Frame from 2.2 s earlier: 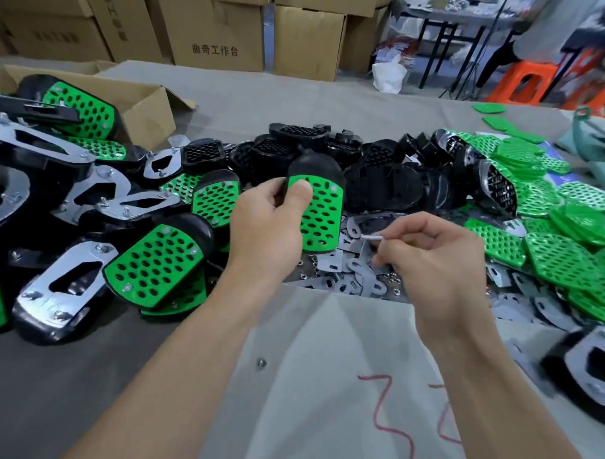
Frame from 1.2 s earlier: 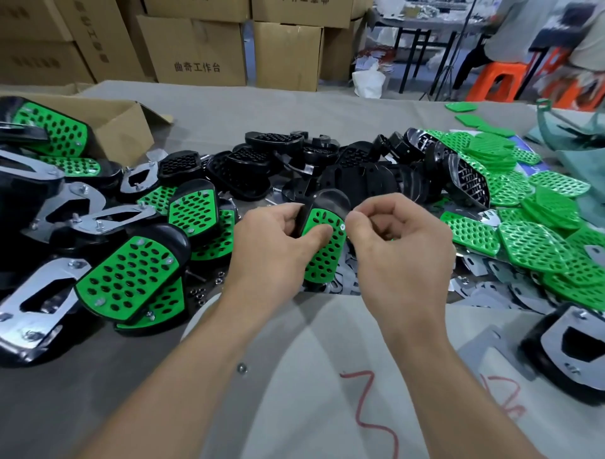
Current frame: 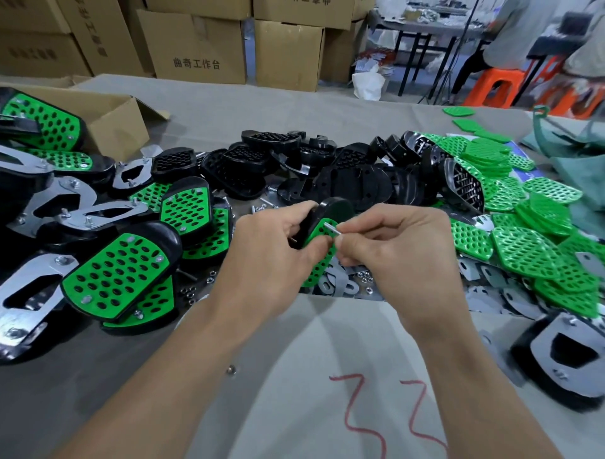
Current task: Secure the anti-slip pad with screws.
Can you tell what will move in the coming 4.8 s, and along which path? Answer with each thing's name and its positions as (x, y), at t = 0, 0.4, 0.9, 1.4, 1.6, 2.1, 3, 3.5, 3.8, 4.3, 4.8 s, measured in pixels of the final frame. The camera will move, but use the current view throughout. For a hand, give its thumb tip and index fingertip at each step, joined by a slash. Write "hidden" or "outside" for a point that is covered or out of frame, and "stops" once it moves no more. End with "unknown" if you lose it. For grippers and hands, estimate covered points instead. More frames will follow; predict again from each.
black pad with green perforated plate: (321, 238) (325, 233) (343, 254) (285, 208) (244, 186) (214, 182) (304, 222) (297, 222) (295, 212) (311, 206) (357, 242)
silver screw: (333, 229) (332, 231) (317, 210) (303, 192) (260, 162) (229, 161) (324, 208) (313, 203) (310, 193) (332, 186) hidden
left hand: (331, 240)/(334, 218) (336, 233)/(338, 201) (347, 247)/(352, 171) (278, 203)/(281, 180) (233, 167)/(240, 166) (208, 163)/(213, 157) (298, 203)/(288, 194) (288, 209)/(277, 201) (282, 201)/(274, 192) (292, 194)/(285, 182) (356, 258)/(376, 207)
right hand: (338, 241)/(338, 232) (331, 246)/(360, 191) (340, 241)/(348, 207) (341, 217)/(343, 200) (311, 234)/(294, 222) (265, 222)/(264, 216) (307, 258)/(302, 262) (298, 261)/(299, 265) (293, 251)/(298, 241) (307, 249)/(305, 227) (365, 221)/(357, 244)

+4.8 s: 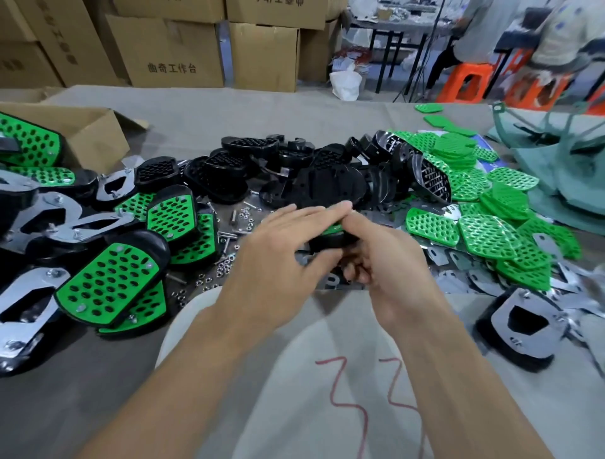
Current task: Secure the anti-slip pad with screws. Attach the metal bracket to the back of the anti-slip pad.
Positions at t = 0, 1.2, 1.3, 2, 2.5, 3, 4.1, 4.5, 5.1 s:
black pad with green perforated plate: (331, 237) (329, 318) (328, 308) (333, 304) (333, 304) (333, 304) (334, 304) (295, 310) (323, 299)
black pad with green perforated plate: (360, 242) (360, 242) (360, 242) (360, 242) (351, 250) (347, 246) (263, 219) stops
silver screw: hidden (352, 304) (350, 295) (357, 299) (357, 299) (357, 299) (358, 299) (305, 319) (303, 299)
silver screw: hidden (292, 301) (292, 291) (300, 276) hidden hidden hidden hidden hidden
curved flat metal bracket: hidden hidden hidden hidden hidden (365, 198) (342, 238) (326, 261) (318, 262)
left hand: (332, 251)/(347, 204) (297, 308)/(294, 311) (295, 298)/(297, 295) (288, 266)/(300, 270) (293, 266)/(300, 269) (338, 244)/(336, 210) (312, 311)/(327, 252) (287, 242)/(258, 206) (304, 322)/(301, 231)
right hand: (339, 217)/(332, 239) (368, 261)/(381, 280) (421, 251)/(413, 264) (415, 243)/(389, 228) (409, 247)/(382, 246) (392, 205)/(384, 205) (376, 245)/(369, 241) (350, 259)/(356, 266) (351, 258)/(346, 254)

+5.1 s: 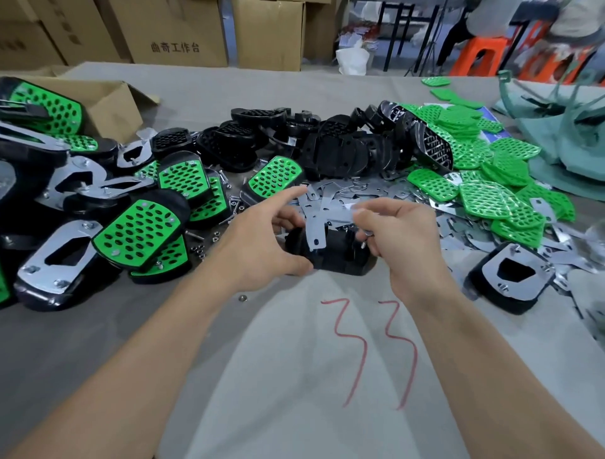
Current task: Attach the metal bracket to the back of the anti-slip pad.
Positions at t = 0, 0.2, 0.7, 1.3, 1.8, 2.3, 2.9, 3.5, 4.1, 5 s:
curved flat metal bracket: (324, 218) (326, 220) (324, 230) (336, 233) stops
curved flat metal bracket: hidden hidden hidden hidden hidden hidden (390, 212) (336, 214) (334, 227) (332, 242)
left hand: (312, 271)/(309, 192) (315, 271)/(313, 198) (324, 252)/(321, 214) (321, 238)/(323, 216) (324, 245)/(326, 217) (316, 251)/(327, 220) (321, 254)/(328, 220) (315, 198)/(322, 207) (302, 217)/(308, 208) (335, 226)/(335, 193)
right hand: (355, 215)/(351, 211) (354, 213)/(351, 211) (348, 227)/(349, 231) (359, 234)/(350, 235) (361, 252)/(349, 236) (361, 259)/(343, 240) (403, 223)/(384, 199) (361, 207)/(353, 203) (360, 216)/(359, 204) (341, 211)/(336, 206)

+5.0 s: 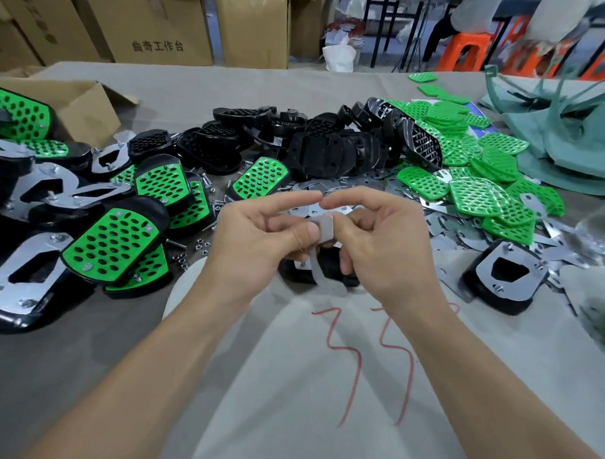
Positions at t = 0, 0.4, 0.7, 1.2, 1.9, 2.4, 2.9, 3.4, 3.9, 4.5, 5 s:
black pad with green perforated plate: (320, 267) (320, 267) (320, 267) (320, 267) (320, 267) (323, 258) (320, 262) (295, 252) (282, 264) (280, 283) (275, 288)
silver screw: (302, 262) (302, 262) (302, 262) (302, 262) (302, 262) (299, 266) (298, 283) (266, 260) (262, 245) (259, 259) hidden
silver screw: (359, 255) (359, 255) hidden hidden hidden hidden hidden hidden hidden (297, 302) (295, 302)
curved flat metal bracket: (304, 260) (304, 260) (304, 260) (304, 260) (304, 260) (327, 238) (325, 247) (304, 236) (299, 252) (299, 278) (295, 285)
curved flat metal bracket: (320, 248) (320, 236) (330, 261) (324, 259) (322, 266) (322, 272) (319, 284) (288, 273) (273, 277) (272, 288) (272, 292)
left hand: (323, 231)/(322, 196) (295, 223)/(299, 232) (306, 244)/(304, 255) (295, 244)/(291, 258) (290, 248)/(288, 258) (294, 257)/(313, 215) (297, 278)/(310, 237) (268, 250)/(279, 202) (271, 233)/(280, 220) (279, 235)/(274, 233) (276, 258)/(274, 256)
right hand: (329, 214)/(323, 210) (355, 221)/(358, 216) (347, 234)/(356, 242) (338, 234)/(348, 241) (352, 253)/(350, 255) (348, 258)/(342, 234) (348, 268)/(335, 246) (313, 265)/(312, 253) (288, 295)/(315, 283) (294, 256)/(288, 246) (291, 256)/(285, 243)

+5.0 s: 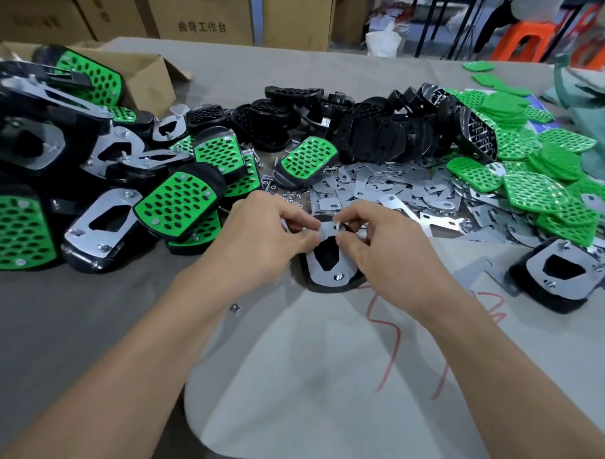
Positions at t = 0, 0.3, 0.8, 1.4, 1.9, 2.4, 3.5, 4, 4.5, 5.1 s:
curved flat metal bracket: (345, 257) (335, 236) (340, 243) (346, 251) (346, 253) stops
small steel nut: (274, 278) (274, 278) (304, 250) (336, 218) (333, 222) (339, 226) (344, 232) stops
left hand: (322, 232)/(321, 231) (318, 247)/(317, 241) (314, 240)/(320, 226) (320, 235)/(318, 224) (320, 235)/(320, 225) (321, 235)/(319, 225) (327, 236)/(325, 226) stops
right hand: (337, 233)/(332, 219) (305, 239)/(297, 239) (270, 275)/(271, 288) (340, 217)/(338, 221) (335, 215)/(342, 223) (363, 220)/(333, 222) (378, 233)/(348, 234) (377, 239)/(339, 227) (377, 235)/(346, 229) (360, 228)/(345, 230)

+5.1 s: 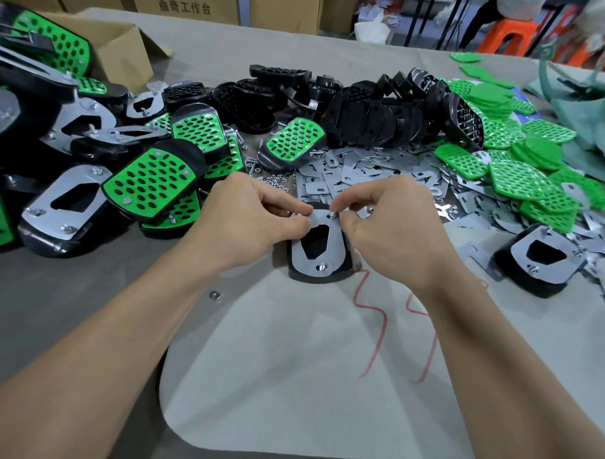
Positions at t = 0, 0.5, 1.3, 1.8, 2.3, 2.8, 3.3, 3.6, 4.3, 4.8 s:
right hand: (348, 211)/(332, 213) (328, 193)/(337, 208) (342, 207)/(333, 215) (340, 207)/(332, 211) (340, 206)/(333, 212) (338, 207)/(338, 208) (347, 210)/(337, 213) (337, 207)/(345, 215) (334, 203)/(346, 221) (350, 212)/(341, 218)

